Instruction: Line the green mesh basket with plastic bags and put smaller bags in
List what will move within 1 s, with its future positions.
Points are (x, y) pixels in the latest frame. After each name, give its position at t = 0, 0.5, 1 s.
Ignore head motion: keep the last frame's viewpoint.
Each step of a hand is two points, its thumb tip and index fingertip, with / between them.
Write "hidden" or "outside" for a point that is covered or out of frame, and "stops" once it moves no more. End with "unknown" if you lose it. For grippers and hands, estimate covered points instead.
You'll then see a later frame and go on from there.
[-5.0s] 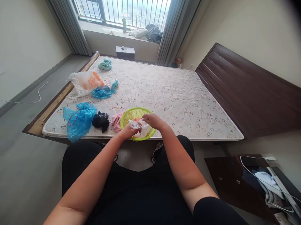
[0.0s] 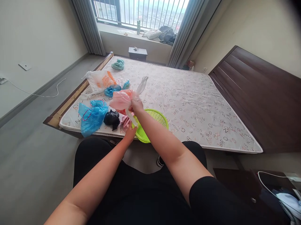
translucent white bag with red contents: (124, 100) (124, 112) (127, 108)
right hand: (129, 99)/(130, 100) (126, 106)/(127, 107) (133, 123)/(131, 124)

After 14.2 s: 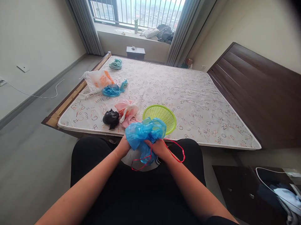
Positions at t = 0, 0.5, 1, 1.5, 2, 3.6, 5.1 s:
blue bag with red drawstring: (145, 134) (143, 132) (134, 132) (143, 136) (149, 155) (164, 101) (159, 118)
right hand: (145, 140)/(145, 137) (171, 124)/(168, 124) (140, 145)/(135, 139) (166, 131)/(165, 131) (160, 131)/(154, 124) (175, 120)/(176, 121) (181, 118)/(181, 117)

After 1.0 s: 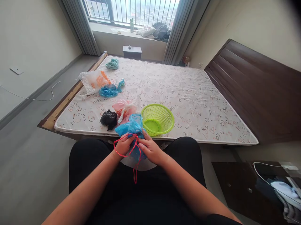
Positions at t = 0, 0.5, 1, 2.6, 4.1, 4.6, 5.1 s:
blue bag with red drawstring: (132, 133) (141, 136) (147, 155) (161, 100) (157, 117) (155, 127) (153, 127)
left hand: (137, 135)/(139, 133) (118, 128)/(121, 124) (141, 143)/(143, 128) (152, 128)/(155, 127) (137, 108)/(138, 108) unknown
right hand: (138, 146)/(133, 139) (164, 130)/(163, 131) (158, 130)/(151, 123) (173, 119)/(174, 120) (179, 117)/(179, 115) (173, 122)/(173, 123) (174, 122)/(174, 117)

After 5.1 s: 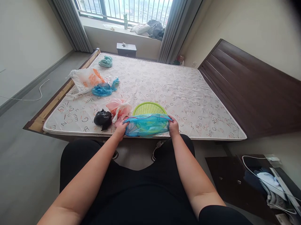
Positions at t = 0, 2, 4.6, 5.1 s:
green mesh basket: (150, 117) (143, 138) (145, 138) (144, 141)
blue bag with red drawstring: (148, 126) (142, 137) (145, 137) (145, 139)
left hand: (131, 121)/(131, 118) (127, 122)/(128, 121) (131, 129)/(134, 126) (130, 130)/(134, 126)
right hand: (168, 120)/(168, 115) (155, 118)/(153, 117) unknown

